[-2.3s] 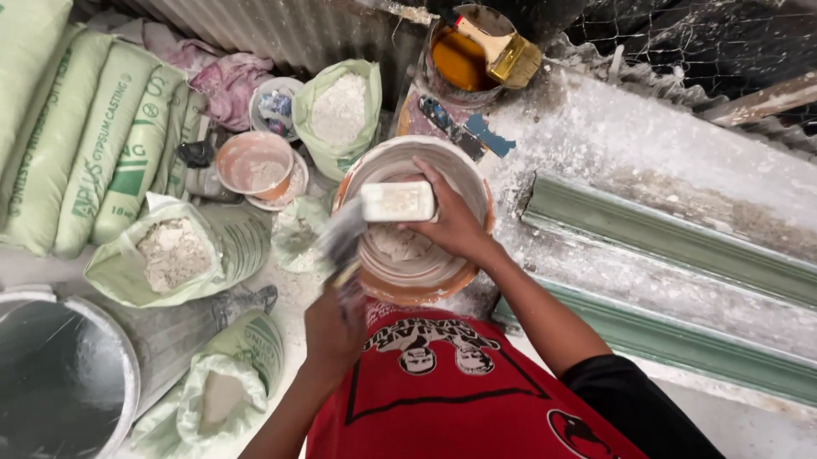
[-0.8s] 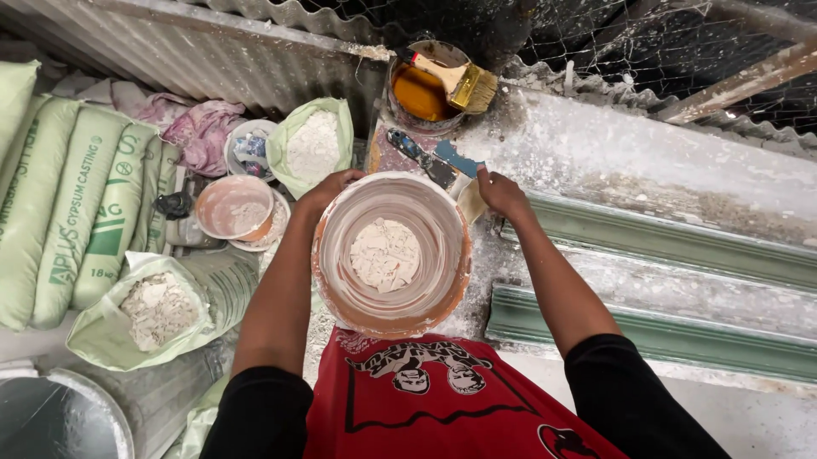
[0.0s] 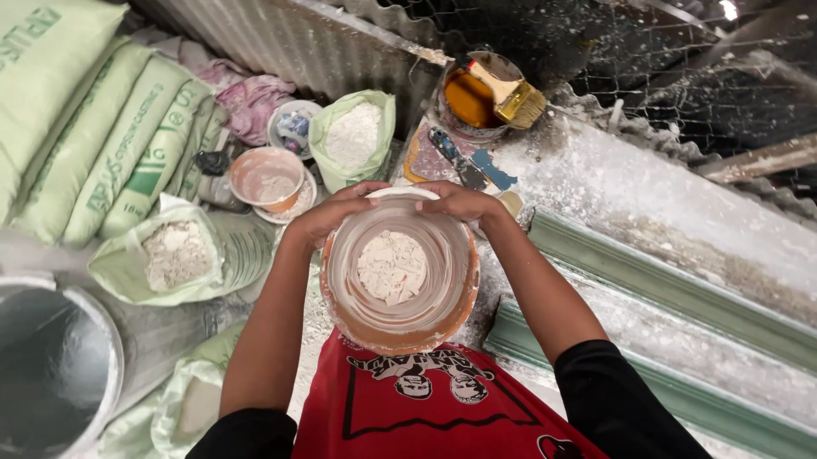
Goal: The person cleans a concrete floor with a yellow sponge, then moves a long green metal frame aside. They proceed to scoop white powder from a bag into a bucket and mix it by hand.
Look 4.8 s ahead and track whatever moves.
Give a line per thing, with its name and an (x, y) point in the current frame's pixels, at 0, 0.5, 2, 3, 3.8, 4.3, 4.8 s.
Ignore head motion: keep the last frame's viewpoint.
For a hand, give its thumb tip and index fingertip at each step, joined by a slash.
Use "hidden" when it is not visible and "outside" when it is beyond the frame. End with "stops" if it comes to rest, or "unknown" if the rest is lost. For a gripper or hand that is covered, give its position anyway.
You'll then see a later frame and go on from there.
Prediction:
large orange plastic bucket: (398, 270) (396, 287) (405, 301) (404, 289) (414, 284) (426, 309) (423, 311)
left hand: (376, 200)/(386, 185) (361, 233)/(359, 212) (330, 299)/(323, 272) (374, 282)/(358, 245) (366, 265)/(351, 240) (381, 261)/(387, 241) (377, 263)/(382, 246)
right hand: (419, 209)/(405, 198) (400, 226)/(380, 218) (374, 255)/(350, 214) (432, 236)/(416, 203) (436, 230)/(421, 208) (414, 245)/(408, 241) (416, 254)/(401, 235)

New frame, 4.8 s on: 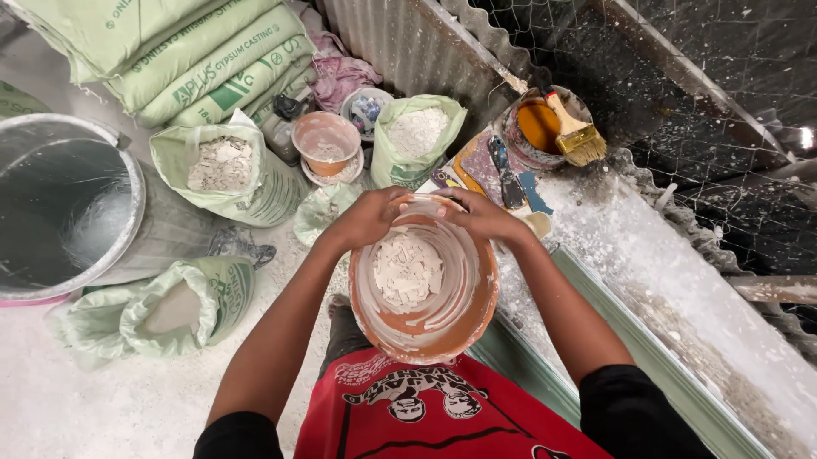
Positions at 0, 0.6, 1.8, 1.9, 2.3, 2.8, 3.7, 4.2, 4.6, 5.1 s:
large orange plastic bucket: (423, 278) (418, 305) (404, 276) (405, 257) (413, 261) (413, 255) (416, 247) (416, 235) stops
putty knife with purple and yellow handle: (446, 179) (446, 179) (446, 179) (446, 179) (446, 179) hidden hidden hidden hidden (431, 231)
left hand: (403, 206)/(413, 196) (415, 251)/(406, 253) (373, 219)/(371, 215) (354, 216)/(347, 194) (354, 199)/(345, 211) (380, 218)/(380, 185) (398, 229)/(388, 191) (351, 233)/(342, 199) (369, 228)/(334, 195) (394, 197)/(429, 220)
right hand: (440, 216)/(432, 198) (425, 256)/(430, 255) (435, 220)/(439, 185) (451, 231)/(458, 200) (470, 225)/(477, 209) (459, 214)/(456, 183) (446, 210)/(466, 186) (484, 158)/(475, 151) (466, 192)/(468, 169) (424, 266)/(408, 261)

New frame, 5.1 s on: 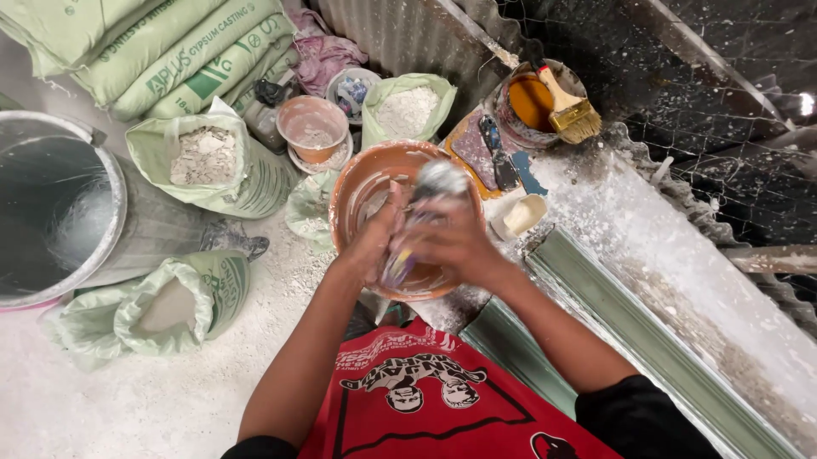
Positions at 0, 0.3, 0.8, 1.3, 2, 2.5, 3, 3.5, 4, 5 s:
putty knife with purple and yellow handle: (421, 219) (393, 225) (390, 222) (405, 245) (404, 176) (374, 190) (435, 210) (421, 213) hidden hidden
left hand: (382, 184)/(421, 206) (399, 204)/(403, 198) (422, 201)/(424, 181) (433, 240)/(430, 237) (403, 182)/(402, 177) (384, 182)/(373, 185) (435, 216)/(432, 215) (412, 220)/(413, 218) (410, 226)/(406, 229) (410, 199)/(406, 197)
right hand: (416, 255)/(400, 249) (465, 188)/(469, 165) (459, 181)/(454, 164) (456, 176)/(453, 165) (479, 186)/(472, 177) (474, 179)/(464, 168) (459, 173)/(453, 166) (485, 153)/(463, 146) (467, 209)/(468, 198) (461, 195)/(463, 186)

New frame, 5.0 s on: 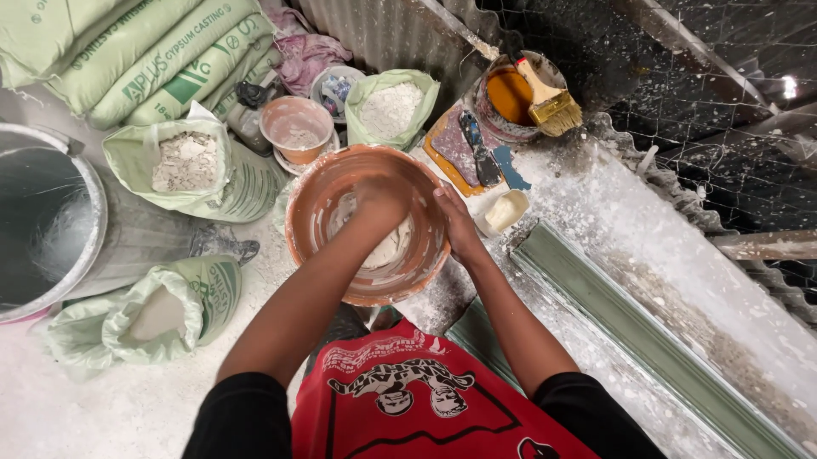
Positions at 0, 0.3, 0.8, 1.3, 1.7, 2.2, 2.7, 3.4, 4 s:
large orange plastic bucket: (369, 224) (371, 225) (374, 231) (385, 243) (385, 256) (386, 260) (390, 260) (385, 255) (385, 254)
putty knife with purple and yellow handle: hidden hidden hidden (412, 226) (414, 223) (427, 255) (399, 231) hidden hidden
left hand: (392, 200)/(389, 199) (391, 201)/(388, 199) (401, 228)/(402, 235) (399, 238)/(400, 244) (397, 231)/(407, 228) (421, 262)/(420, 269) (389, 243)/(390, 239) (420, 249)/(418, 251) (383, 212)/(378, 212)
right hand: (444, 195)/(447, 186) (443, 188)/(446, 181) (435, 167)/(426, 165) (425, 165)/(419, 169) (410, 167)/(404, 170) (403, 172)/(398, 175) (455, 168)/(437, 165) (447, 204)/(439, 188) (444, 196)/(437, 186)

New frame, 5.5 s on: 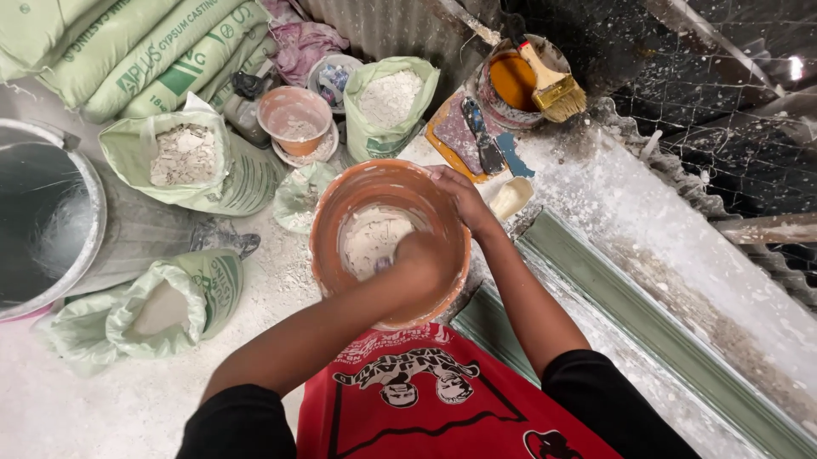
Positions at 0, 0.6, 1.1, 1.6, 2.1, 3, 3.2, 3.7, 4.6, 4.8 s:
large orange plastic bucket: (389, 244) (396, 235) (386, 200) (378, 196) (357, 194) (366, 190) (358, 184) stops
putty knife with purple and yellow handle: (389, 264) (424, 247) (455, 231) (430, 236) (409, 240) hidden hidden (356, 207) (357, 221) (359, 207)
left hand: (437, 260)/(433, 264) (407, 244)/(405, 255) (449, 198)/(449, 202) (405, 239)/(400, 240) (407, 230)/(402, 227) (390, 197)/(387, 204) (404, 188)/(401, 200) (390, 207)/(390, 215) (379, 219)/(376, 226) (400, 193)/(398, 203)
right hand: (436, 177)/(428, 170) (443, 193)/(437, 159) (417, 154)/(411, 135) (381, 151)/(378, 148) (362, 149)/(358, 141) (355, 131)/(347, 121) (355, 122)/(349, 117) (340, 119)/(336, 117) (352, 122)/(348, 117) (352, 126)/(348, 123)

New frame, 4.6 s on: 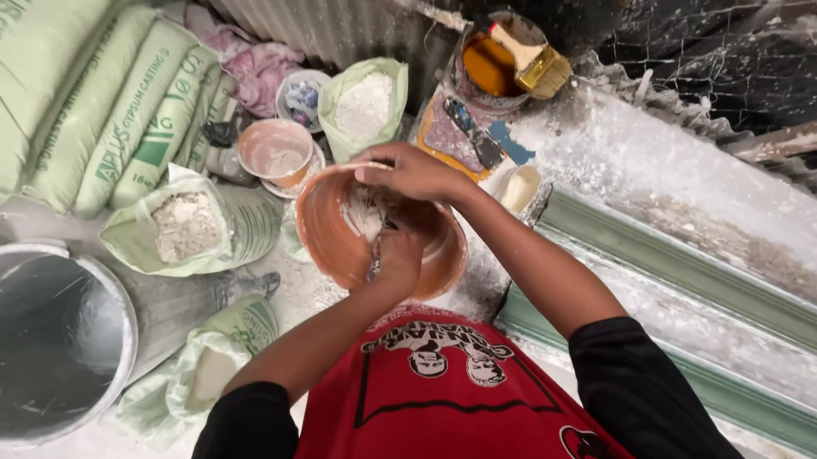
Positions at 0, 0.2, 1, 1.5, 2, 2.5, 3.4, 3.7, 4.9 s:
large orange plastic bucket: (380, 232) (380, 236) (379, 217) (382, 206) (383, 215) (390, 204) (385, 202) (380, 201) (383, 195)
putty knife with purple and yellow handle: (378, 252) (376, 238) (348, 212) (345, 207) (343, 202) hidden hidden hidden hidden
left hand: (399, 245)/(398, 252) (412, 215)/(413, 224) (388, 198)/(388, 209) (396, 191)/(389, 176) (357, 173)/(355, 168) (359, 162)/(357, 170) (372, 198)/(371, 193) (365, 197)/(357, 174) (358, 163)/(347, 153)
right hand: (359, 179)/(352, 172) (359, 181)/(353, 176) (360, 171)/(358, 170) (367, 156)/(367, 155) (360, 164)/(363, 164) (369, 147)/(366, 145) (358, 137)/(350, 140) (353, 140)/(347, 141) (365, 130)/(358, 129)

